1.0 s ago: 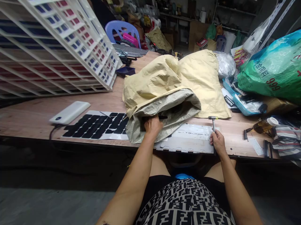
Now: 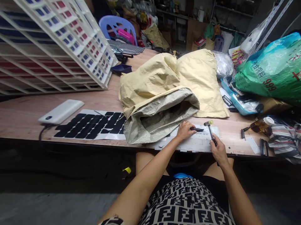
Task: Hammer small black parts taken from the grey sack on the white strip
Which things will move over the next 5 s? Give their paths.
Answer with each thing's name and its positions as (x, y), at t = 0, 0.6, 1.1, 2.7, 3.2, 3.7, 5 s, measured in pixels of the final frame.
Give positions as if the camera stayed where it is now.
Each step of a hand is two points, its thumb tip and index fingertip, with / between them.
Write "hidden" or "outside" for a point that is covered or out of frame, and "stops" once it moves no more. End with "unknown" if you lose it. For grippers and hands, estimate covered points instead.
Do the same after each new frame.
small hammer with yellow tip: (211, 133) (207, 137) (208, 127) (209, 125) (210, 126) (203, 135) (209, 125)
left hand: (196, 131)/(195, 129) (197, 131)/(197, 129) (197, 131)/(196, 129) (158, 116)/(156, 116) (194, 131)/(195, 127) stops
right hand: (210, 141)/(210, 134) (207, 144)/(206, 134) (208, 135)/(209, 127) (208, 133)/(209, 125) (208, 132)/(211, 126) (204, 145)/(204, 136) (209, 133)/(209, 125)

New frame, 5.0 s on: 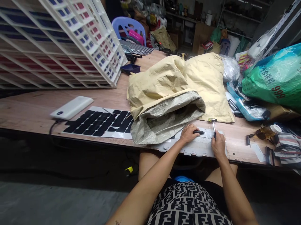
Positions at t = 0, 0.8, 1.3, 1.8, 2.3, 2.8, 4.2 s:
small hammer with yellow tip: (214, 129) (211, 129) (211, 129) (211, 128) (212, 128) (214, 137) (215, 125)
left hand: (199, 134)/(199, 131) (187, 162)/(186, 164) (194, 168)/(192, 168) (180, 110)/(175, 107) (198, 133)/(197, 130) (199, 135)/(199, 132) (199, 135)/(199, 133)
right hand: (214, 137)/(214, 129) (213, 137)/(213, 131) (213, 137)/(213, 130) (214, 138)/(213, 130) (213, 138)/(213, 131) (216, 147)/(215, 139) (216, 131)/(215, 127)

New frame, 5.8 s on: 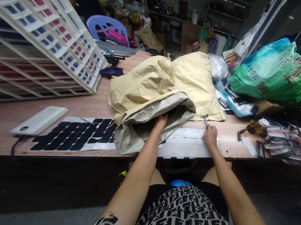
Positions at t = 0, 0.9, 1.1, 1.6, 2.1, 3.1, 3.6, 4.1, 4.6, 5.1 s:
small hammer with yellow tip: (206, 124) (206, 130) (203, 137) (199, 141) (199, 134) (203, 121) (203, 121) (203, 122) (203, 123) (204, 137)
small black part: hidden (192, 133) (193, 133) (192, 133) (192, 132) (187, 170) hidden hidden hidden hidden
left hand: (167, 114)/(165, 110) (192, 135)/(192, 132) (193, 135)/(192, 132) (193, 134)/(193, 132) (192, 134)/(192, 132) (185, 172)/(186, 169) (185, 137)/(185, 139) (171, 116)/(169, 115) (191, 135)/(191, 133) (191, 135)/(191, 133)
right hand: (208, 130)/(207, 125) (208, 141)/(206, 136) (205, 149)/(204, 143) (203, 151)/(200, 145) (202, 142)/(200, 137) (205, 128)/(205, 124) (204, 128)/(205, 124) (204, 129)/(204, 125) (204, 128)/(204, 125) (208, 147)/(206, 139)

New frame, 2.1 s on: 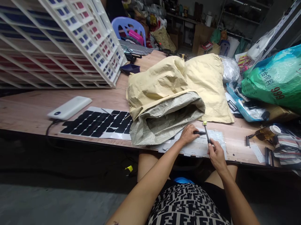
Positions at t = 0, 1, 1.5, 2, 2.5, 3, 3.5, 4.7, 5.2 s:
small hammer with yellow tip: (207, 135) (211, 123) (211, 123) (211, 124) (211, 124) (212, 139) (209, 141) (213, 124) (212, 124)
small black part: (199, 133) (192, 169) hidden hidden hidden hidden hidden hidden hidden
left hand: (199, 135)/(200, 132) (191, 171)/(191, 168) (194, 137)/(194, 138) (181, 115)/(179, 114) (198, 136)/(198, 133) (199, 135)/(199, 133) (199, 135)/(199, 133) (188, 166)/(189, 163) (184, 119)/(183, 119)
right hand: (209, 143)/(208, 138) (212, 130)/(212, 126) (212, 130)/(213, 126) (212, 131)/(212, 127) (212, 130)/(212, 127) (215, 149)/(214, 141) (211, 151)/(209, 144) (213, 130)/(214, 126) (213, 131)/(213, 126)

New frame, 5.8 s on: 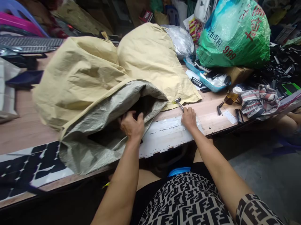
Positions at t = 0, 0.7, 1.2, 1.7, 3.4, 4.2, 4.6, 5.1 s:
small hammer with yellow tip: (182, 107) (187, 110) (183, 125) (181, 118) (185, 106) (186, 121) (183, 124) (180, 123)
left hand: (142, 115)/(137, 113) (173, 124)/(172, 120) (172, 122)/(172, 119) (172, 121)/(172, 118) unknown
right hand: (185, 114)/(184, 111) (189, 118)/(187, 114) (188, 133)/(184, 127) (185, 125)/(182, 119) (188, 112)/(187, 108) (191, 128)/(188, 122) (189, 130)/(186, 125) (184, 128)/(181, 123)

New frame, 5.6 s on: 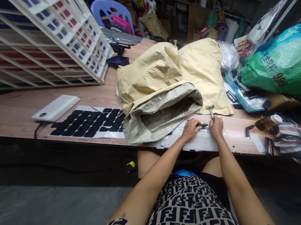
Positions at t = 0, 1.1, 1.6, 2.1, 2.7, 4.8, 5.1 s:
small hammer with yellow tip: (212, 114) (212, 114) (212, 114) (213, 114) (213, 113) hidden (207, 135)
left hand: (201, 126)/(201, 124) (182, 121)/(180, 125) unknown

